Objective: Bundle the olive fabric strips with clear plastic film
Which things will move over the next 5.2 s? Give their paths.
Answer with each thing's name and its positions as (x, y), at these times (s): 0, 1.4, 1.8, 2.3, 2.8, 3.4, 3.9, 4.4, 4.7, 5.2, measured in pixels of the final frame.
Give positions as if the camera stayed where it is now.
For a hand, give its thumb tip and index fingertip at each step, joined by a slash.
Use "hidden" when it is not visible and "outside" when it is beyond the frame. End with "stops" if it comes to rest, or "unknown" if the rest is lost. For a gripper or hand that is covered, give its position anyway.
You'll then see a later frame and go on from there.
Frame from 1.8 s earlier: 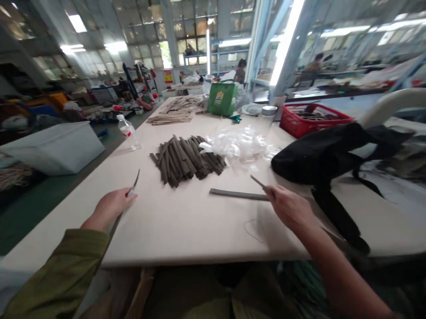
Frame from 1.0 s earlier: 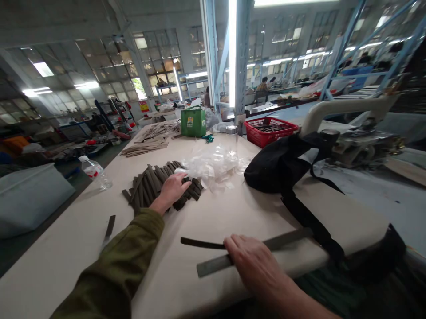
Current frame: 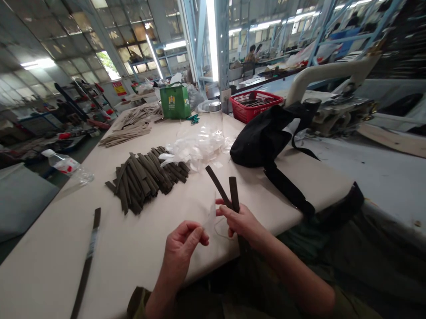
olive fabric strip: (230, 206) (214, 186) (209, 185) (230, 225) (232, 241) (218, 239) (214, 238) (209, 231) (185, 226) (102, 262)
olive fabric strip: (238, 222) (231, 203) (227, 204) (249, 238) (246, 255) (240, 255) (233, 251) (225, 245) (225, 242) (260, 225)
clear plastic sleeve: (210, 220) (210, 203) (210, 207) (181, 203) (185, 201) (186, 201) (204, 227) (208, 228) (178, 219) (100, 235)
left hand: (201, 228)/(202, 233) (211, 214)/(214, 207) (222, 227)/(225, 224) (187, 207)/(189, 210) (194, 210)/(195, 209) (201, 220)/(206, 211) (194, 217)/(201, 213) (199, 223)/(204, 219) (172, 223)/(173, 208) (111, 211)/(106, 205)
right hand: (221, 204)/(217, 202) (204, 192)/(205, 204) (198, 190)/(198, 199) (225, 223)/(229, 237) (229, 242)/(232, 249) (219, 242)/(217, 253) (213, 240)/(214, 252) (208, 236)/(210, 248) (210, 231)/(209, 240) (242, 197)/(236, 200)

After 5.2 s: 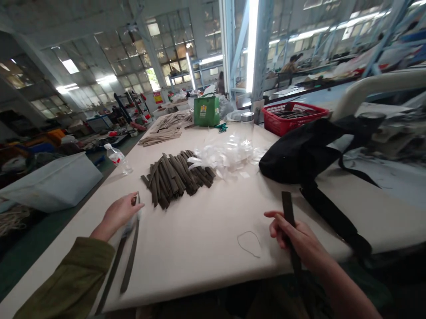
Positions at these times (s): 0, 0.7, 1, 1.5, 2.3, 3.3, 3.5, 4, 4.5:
olive fabric strip: (294, 248) (297, 242) (294, 241) (256, 227) (246, 240) (242, 262) (242, 262) (238, 247) (226, 251)
clear plastic sleeve: hidden (229, 172) (232, 183) (228, 206) (215, 205) (207, 213) (220, 222) (236, 245) (201, 213)
left hand: (145, 201)/(142, 195) (228, 175)/(229, 177) (224, 185)/(226, 189) (232, 227)/(222, 218) (222, 230)/(209, 210) (210, 213)/(211, 215) (221, 223)/(225, 227) (230, 233)/(235, 231) (211, 220)/(216, 214)
right hand: (274, 213)/(264, 215) (275, 215)/(266, 218) (271, 213)/(262, 217) (231, 212)/(235, 219) (220, 216)/(222, 230) (222, 248)/(221, 266) (218, 242)/(219, 265) (235, 250)/(234, 266) (230, 253)/(227, 268)

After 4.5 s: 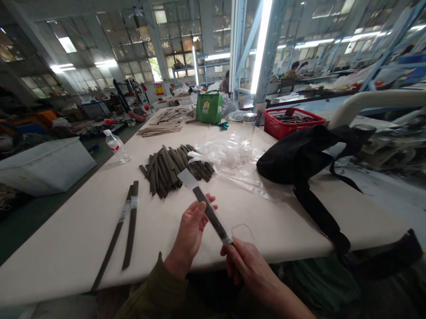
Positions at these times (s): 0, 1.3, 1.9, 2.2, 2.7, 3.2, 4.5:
olive fabric strip: (224, 237) (130, 216) (121, 225) stops
clear plastic sleeve: (203, 202) (132, 193) (122, 205) stops
clear plastic sleeve: hidden (239, 184) (232, 182) (225, 185) (225, 194) (218, 203) (152, 227)
left hand: (211, 209)/(215, 205) (134, 195)/(129, 192) (206, 222)/(207, 213) (221, 224)/(223, 216) (212, 209)/(216, 204) (229, 230)/(231, 228) (168, 242)/(177, 247)
right hand: (226, 241)/(222, 255) (263, 198)/(262, 193) (241, 184)/(241, 186) (230, 189)/(232, 184) (216, 181)/(220, 186) (212, 177)/(215, 182) (176, 173)/(179, 171)

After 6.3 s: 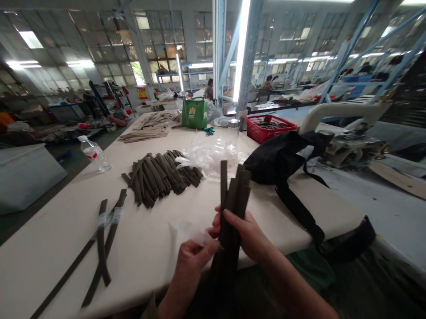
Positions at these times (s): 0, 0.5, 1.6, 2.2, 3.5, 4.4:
clear plastic sleeve: (191, 236) (171, 212) (180, 209) (204, 238) (118, 213) (118, 213)
bunch of olive fabric strips: (231, 226) (236, 258) (229, 250) (224, 245) (247, 187) (231, 182)
olive fabric strip: hidden (221, 247) (210, 245) (207, 241) (116, 219) (116, 219)
left hand: (213, 241)/(213, 240) (179, 217)/(181, 218) (200, 225)/(204, 222) (190, 219)/(193, 212) (196, 234)/(200, 220) outside
right hand: (227, 210)/(219, 211) (231, 269)/(226, 271) (222, 259)/(225, 277) (215, 253)/(220, 270) (234, 185)/(237, 184) (216, 184)/(219, 179)

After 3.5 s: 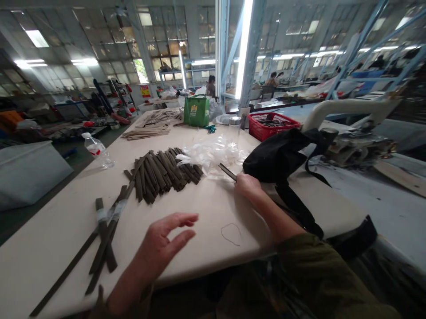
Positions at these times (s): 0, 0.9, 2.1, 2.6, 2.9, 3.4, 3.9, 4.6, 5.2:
bunch of olive fabric strips: (246, 185) (231, 180) (224, 222) (249, 246) (245, 259) (235, 256) (252, 263) (245, 255) (237, 249)
clear plastic sleeve: hidden (213, 177) (188, 218) (183, 212) (190, 207) (192, 210) (198, 215) (190, 210) (214, 238)
olive fabric strip: hidden hidden hidden (233, 228) (232, 245) (227, 247) (229, 249) (217, 239) (210, 233)
left hand: (192, 229)/(197, 216) outside/(218, 316) (211, 242)/(216, 241) (200, 221)/(198, 225) (196, 211)/(197, 214) (206, 220)/(204, 221) (210, 227)/(208, 229) (203, 221)/(207, 218) (202, 219)/(207, 217)
right hand: (234, 183)/(237, 182) (216, 181)/(219, 177) (215, 224)/(208, 226) (238, 242)/(237, 254) (233, 259)/(236, 269) (226, 257)/(227, 264) (235, 264)/(240, 273) (228, 251)/(234, 273) (221, 247)/(224, 265)

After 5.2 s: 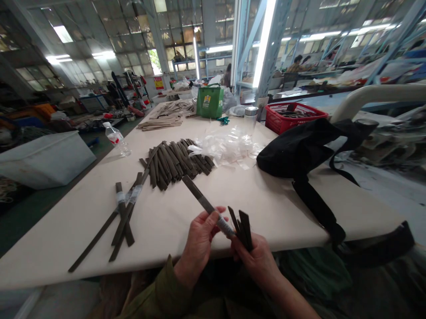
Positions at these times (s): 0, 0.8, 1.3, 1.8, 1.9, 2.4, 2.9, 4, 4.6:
bunch of olive fabric strips: (246, 239) (279, 221) (278, 219) (280, 218) (281, 217) (242, 217) (246, 202) (253, 236) (250, 242)
clear plastic sleeve: (224, 226) (133, 171) (124, 189) stops
olive fabric strip: (220, 222) (132, 181) (123, 200) stops
clear plastic sleeve: hidden hidden hidden (236, 163) (238, 171) (226, 210) (228, 196) (220, 191) (222, 192)
left hand: (213, 207)/(217, 205) (140, 174)/(138, 172) (201, 169)/(203, 165) (237, 168)/(237, 171) (237, 173)/(237, 176) (224, 217)/(232, 218) unknown
right hand: (231, 236)/(233, 253) (265, 203)/(259, 209) (263, 205)/(257, 213) (267, 205)/(260, 212) (266, 203)/(257, 210) (223, 203)/(225, 211) (228, 197)/(227, 200) (239, 227)/(234, 246) (234, 225)/(231, 240)

